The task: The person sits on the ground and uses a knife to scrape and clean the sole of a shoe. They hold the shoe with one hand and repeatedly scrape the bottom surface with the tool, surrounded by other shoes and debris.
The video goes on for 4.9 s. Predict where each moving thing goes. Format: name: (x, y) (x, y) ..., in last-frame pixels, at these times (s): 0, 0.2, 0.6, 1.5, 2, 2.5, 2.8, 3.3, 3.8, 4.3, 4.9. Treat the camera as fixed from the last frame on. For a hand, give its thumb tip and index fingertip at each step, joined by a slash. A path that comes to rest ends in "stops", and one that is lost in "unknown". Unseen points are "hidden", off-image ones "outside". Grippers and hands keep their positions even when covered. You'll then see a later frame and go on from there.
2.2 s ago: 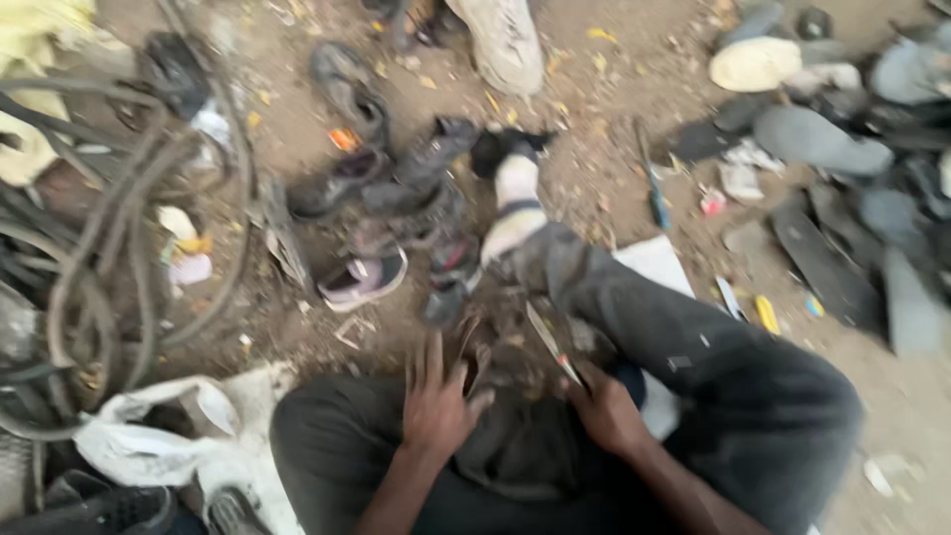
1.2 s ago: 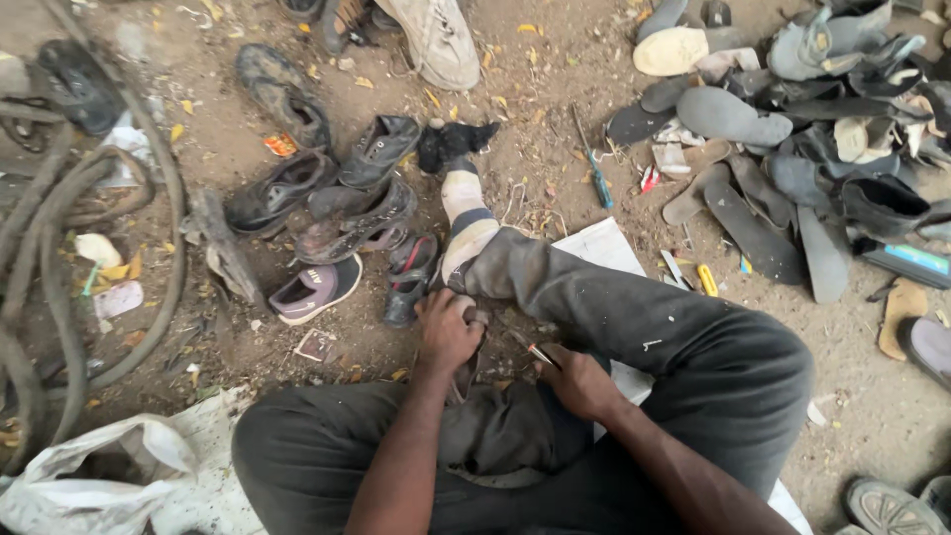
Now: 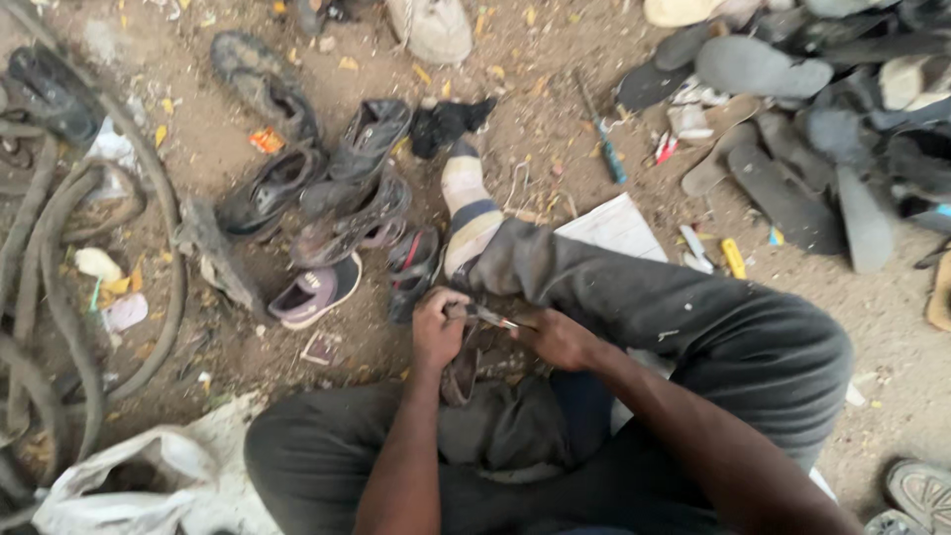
knife with red and black handle: (499, 320) (508, 335) (498, 326) (480, 320) (461, 318) (464, 334) (469, 315) (490, 306) (492, 329) (494, 357) (464, 303)
worn brown shoe: (462, 357) (462, 354) (448, 337) (451, 342) (448, 350) (448, 350) (457, 347) (453, 319) (459, 312) (445, 319) (446, 310)
left hand: (461, 307)/(462, 300) (453, 308)/(460, 298) (425, 280)/(427, 278) (410, 289)/(410, 281) (406, 294)/(409, 285) (383, 301)/(380, 298) (454, 328)/(424, 297) (469, 304)/(411, 272) (462, 307)/(444, 299) (422, 307)/(415, 301) (445, 303)/(429, 310)
right hand: (522, 338)/(520, 331) (526, 350)/(523, 346) (519, 349)/(517, 333) (493, 337)/(498, 336) (474, 340)/(487, 342) (475, 353)/(484, 350) (490, 331)/(501, 347) (504, 325)/(502, 313) (501, 346)/(501, 334) (515, 385)/(519, 366) (471, 317)/(484, 321)

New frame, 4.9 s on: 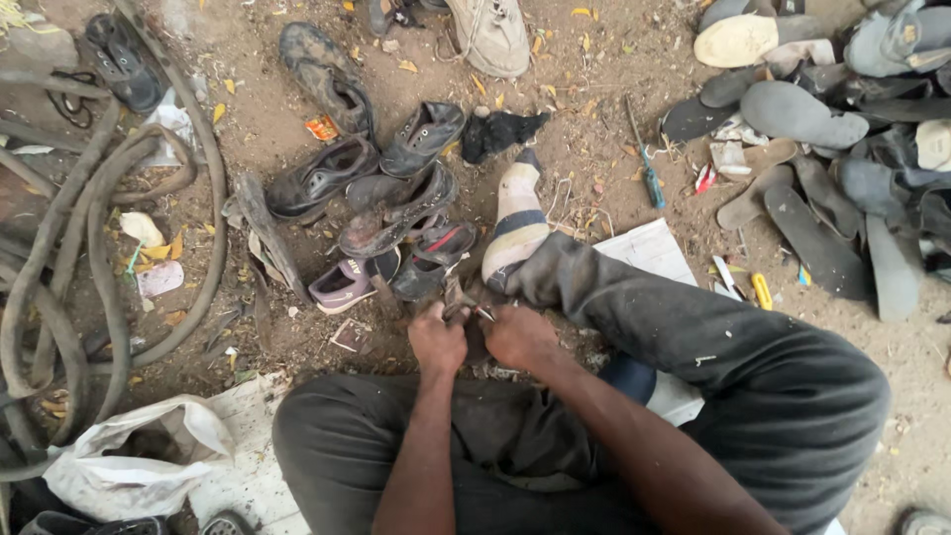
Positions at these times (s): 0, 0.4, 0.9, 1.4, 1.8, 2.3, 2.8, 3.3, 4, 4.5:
knife with red and black handle: (483, 312) (480, 327) (475, 333) (510, 374) (511, 334) (566, 297) (533, 312) (523, 321) (533, 327) (469, 292)
worn brown shoe: (465, 317) (467, 321) (453, 326) (447, 320) (443, 315) (483, 364) hidden hidden hidden hidden
small purple shoe with white sole: (354, 279) (354, 279) (354, 279) (354, 279) (354, 279) (354, 279) (354, 279) (343, 296) (468, 279) (468, 292)
left hand: (465, 309)/(448, 314) (462, 314)/(446, 316) (443, 318)/(432, 321) (476, 279)/(435, 251) (429, 328)/(412, 327) (439, 380)/(438, 367) (315, 370)/(287, 351) (356, 325)/(350, 322) (475, 299)/(473, 287) (469, 316)/(472, 308)
right hand: (488, 326)/(500, 332) (487, 347)/(498, 354) (477, 346)/(488, 346) (529, 396)/(534, 391) (529, 364)/(533, 355) (536, 345)/(557, 346) (528, 356)/(541, 358) (532, 350)/(532, 361) (540, 362)/(543, 351) (497, 327)/(499, 306)

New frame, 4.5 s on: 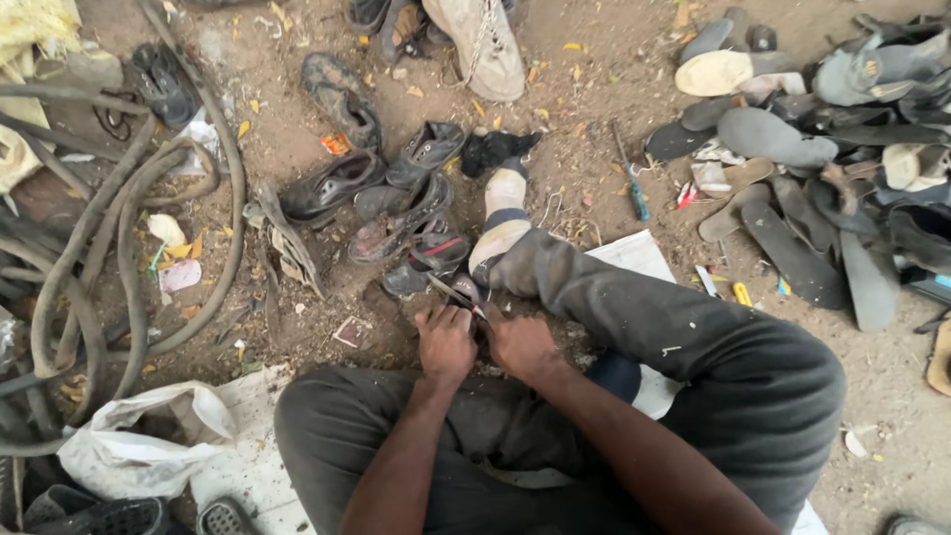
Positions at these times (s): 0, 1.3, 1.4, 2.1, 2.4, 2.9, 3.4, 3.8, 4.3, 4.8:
knife with red and black handle: (467, 302) (509, 368) (519, 371) (523, 364) (513, 364) (521, 360) (511, 350) (503, 348) (489, 338) (488, 378)
small purple shoe with white sole: (465, 299) (483, 310) (489, 314) (495, 314) (496, 315) (490, 315) (486, 305) (475, 290) (465, 307) (472, 308)
left hand: (466, 325)/(469, 316) (490, 324)/(494, 319) (494, 322)/(498, 317) (497, 321)/(502, 312) (501, 313)/(505, 308) (507, 330)/(507, 328) (491, 293)/(486, 295) (474, 275)/(475, 270) (450, 275)/(454, 282) (473, 286)/(463, 288)
right hand: (493, 336)/(496, 317) (507, 383)/(508, 375) (516, 395)/(516, 390) (518, 400)/(521, 380) (508, 384)/(511, 385) (526, 387)/(532, 384) (514, 365)/(520, 358) (499, 363)/(513, 353) (493, 369)/(503, 363) (488, 398)/(496, 393)

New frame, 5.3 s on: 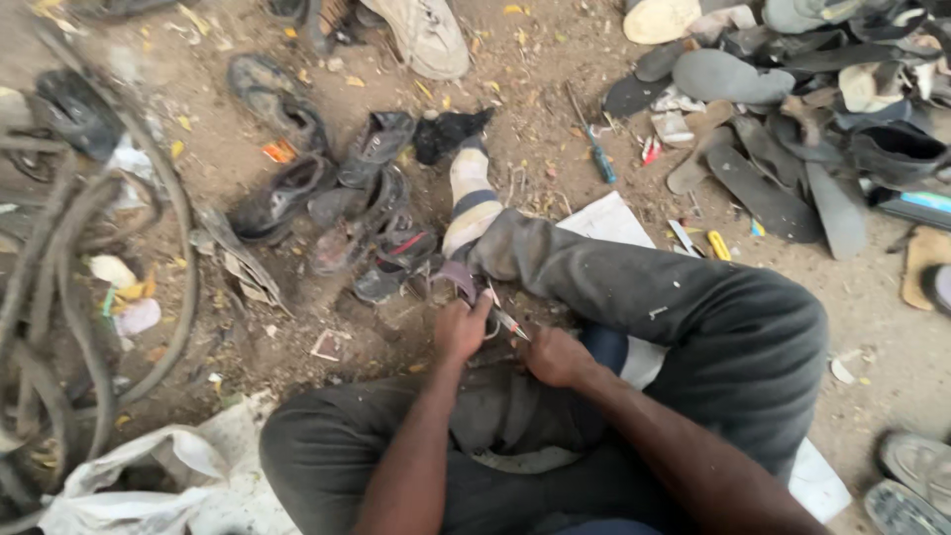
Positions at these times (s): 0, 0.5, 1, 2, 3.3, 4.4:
knife with red and black handle: (508, 322) (512, 359) (515, 347) (492, 300) (534, 373) (492, 298)
small purple shoe with white sole: (461, 293) (471, 301) (479, 302) (464, 305) (457, 393) (464, 285)
left hand: (492, 292)/(473, 315) (493, 301)/(477, 315) (494, 301)/(497, 305) (457, 280)/(440, 289) (433, 366)/(435, 375) (485, 301)/(446, 273)
right hand: (517, 355)/(524, 342) (509, 381)/(513, 378) (512, 376)/(528, 371) (506, 323)/(507, 312) (567, 395)/(546, 364) (512, 318)/(506, 298)

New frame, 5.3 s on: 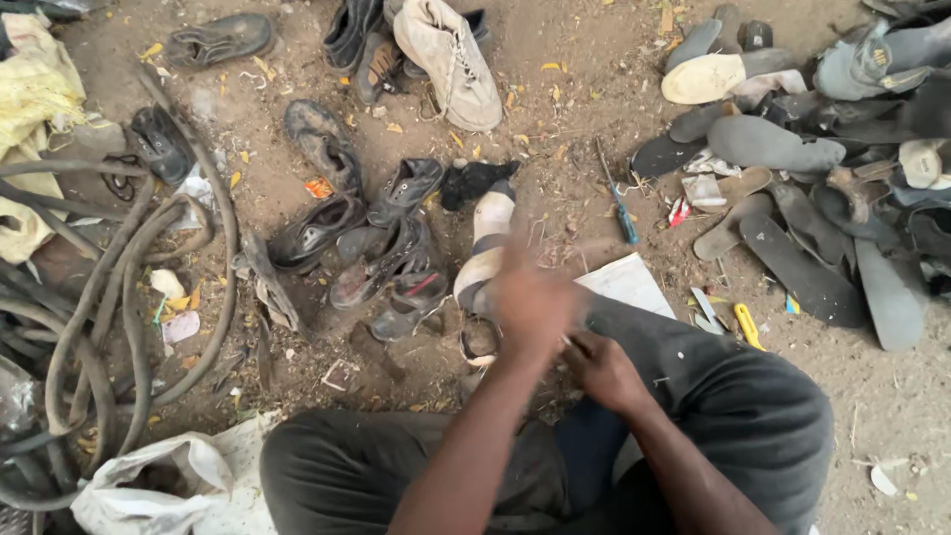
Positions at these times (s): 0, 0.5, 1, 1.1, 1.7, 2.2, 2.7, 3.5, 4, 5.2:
knife with red and black handle: (568, 340) (535, 314) (520, 321) (523, 327) (555, 313) (551, 325) (569, 318) (527, 352) (522, 351) hidden
small purple shoe with white sole: (477, 342) (460, 355) hidden hidden hidden hidden hidden hidden hidden hidden
dusty grey strapped sandal: (267, 282) (267, 282) (286, 284) (281, 281) (441, 341) (465, 335) (474, 349) (468, 364) stops
left hand: (572, 293)/(523, 241) (446, 384)/(433, 379) (333, 312)/(312, 306) (328, 298)/(308, 300) (503, 408)/(486, 384) (501, 360)/(492, 328) (531, 321)/(496, 295) (502, 324)/(497, 316) (503, 325)/(497, 320) (502, 329)/(498, 330)
right hand: (563, 349)/(561, 346) (542, 343)/(544, 328) (529, 349)/(530, 331) (530, 353)/(536, 332) (559, 344)/(558, 324) (555, 360)/(555, 334) (574, 356)/(572, 335) (524, 362)/(524, 350) (528, 380)/(532, 361) (540, 413)/(541, 364)

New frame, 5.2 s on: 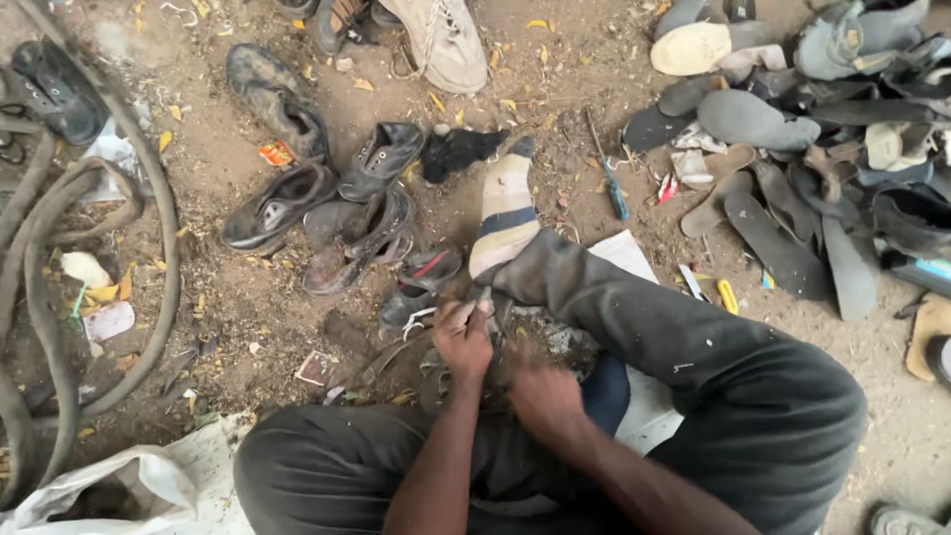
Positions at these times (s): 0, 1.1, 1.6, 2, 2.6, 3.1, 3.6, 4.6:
knife with red and black handle: hidden (519, 346) (509, 343) (513, 355) (480, 310) (463, 310) (476, 314) (503, 321)
dusty grey strapped sandal: (453, 351) (464, 355) (470, 361) (470, 361) (464, 350) (463, 348) (450, 355) (460, 321)
left hand: (481, 308)/(477, 308) (488, 313)/(476, 315) (488, 328)/(482, 318) (484, 335)/(477, 326) (415, 295)/(429, 317) (426, 303)/(434, 329) (395, 340)/(402, 354) (477, 330)/(471, 332)
right hand: (518, 389)/(519, 340) (530, 373)/(526, 340) (519, 369)/(520, 352) (540, 391)/(528, 348) (494, 338)/(488, 306) (498, 359)/(490, 337) (493, 375)/(487, 347) (514, 342)/(507, 315)

